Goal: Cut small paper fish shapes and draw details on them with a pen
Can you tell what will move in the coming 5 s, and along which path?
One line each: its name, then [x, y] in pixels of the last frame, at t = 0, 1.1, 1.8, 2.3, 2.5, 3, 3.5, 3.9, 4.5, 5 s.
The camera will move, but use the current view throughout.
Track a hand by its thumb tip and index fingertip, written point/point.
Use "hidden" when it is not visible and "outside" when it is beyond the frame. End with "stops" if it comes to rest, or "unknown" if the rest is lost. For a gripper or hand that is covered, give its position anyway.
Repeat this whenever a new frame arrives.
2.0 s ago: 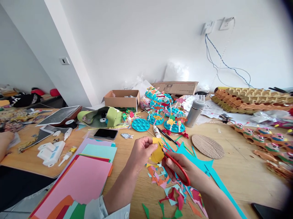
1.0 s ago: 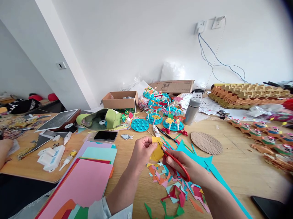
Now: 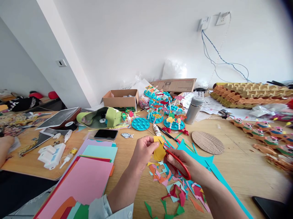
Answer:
yellow paper piece: [159, 150] [160, 150] [160, 151] [160, 150] [160, 150] [160, 152] [160, 153] [160, 153] [162, 150] [159, 141]
red-handled scissors: [174, 158] [175, 158] [175, 158] [175, 158] [175, 158] [176, 159] [176, 160] [176, 159] [178, 158] [180, 156]
left hand: [161, 143]/[160, 144] [162, 144]/[161, 145] [162, 145]/[162, 145] [162, 145]/[161, 146] [162, 145]/[161, 146] [162, 146]/[161, 147] [162, 147]/[161, 148] [163, 147]/[161, 149] [167, 148]/[165, 149] [161, 144]/[160, 144]
right hand: [166, 154]/[168, 165] [167, 155]/[170, 165] [165, 155]/[170, 165] [166, 156]/[171, 164] [167, 156]/[172, 165] [167, 156]/[171, 165] [166, 158]/[171, 165] [166, 158]/[173, 165] [169, 156]/[173, 163] [170, 154]/[173, 161]

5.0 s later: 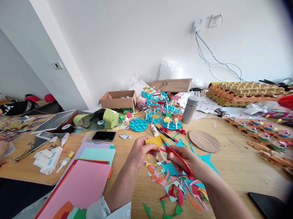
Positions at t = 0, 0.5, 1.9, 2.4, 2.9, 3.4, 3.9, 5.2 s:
yellow paper piece: [156, 142] [152, 137] [151, 138] [151, 138] [151, 138] [151, 138] [151, 140] [152, 141]
red-handled scissors: [176, 156] [169, 157] [169, 157] [168, 157] [168, 156] [169, 158] stops
left hand: [157, 145]/[157, 145] [153, 138]/[152, 138] [153, 143]/[154, 145] [155, 142]/[155, 144] [156, 141]/[156, 143] [155, 144]/[155, 147] [156, 145]/[155, 151] [156, 147]/[155, 152]
right hand: [166, 154]/[170, 161] [160, 153]/[166, 161] [161, 155]/[167, 166] [160, 155]/[165, 164] [160, 153]/[163, 164] [161, 156]/[164, 167] [161, 157]/[167, 168] [162, 160]/[168, 167]

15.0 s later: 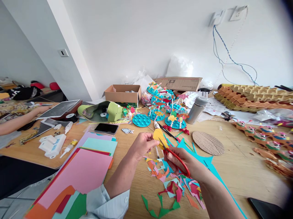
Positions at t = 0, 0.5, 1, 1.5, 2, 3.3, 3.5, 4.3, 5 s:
left hand: [160, 142]/[159, 144] [159, 139]/[156, 141] [156, 136]/[151, 139] [159, 141]/[157, 141] [159, 137]/[158, 139] [161, 140]/[159, 142] stops

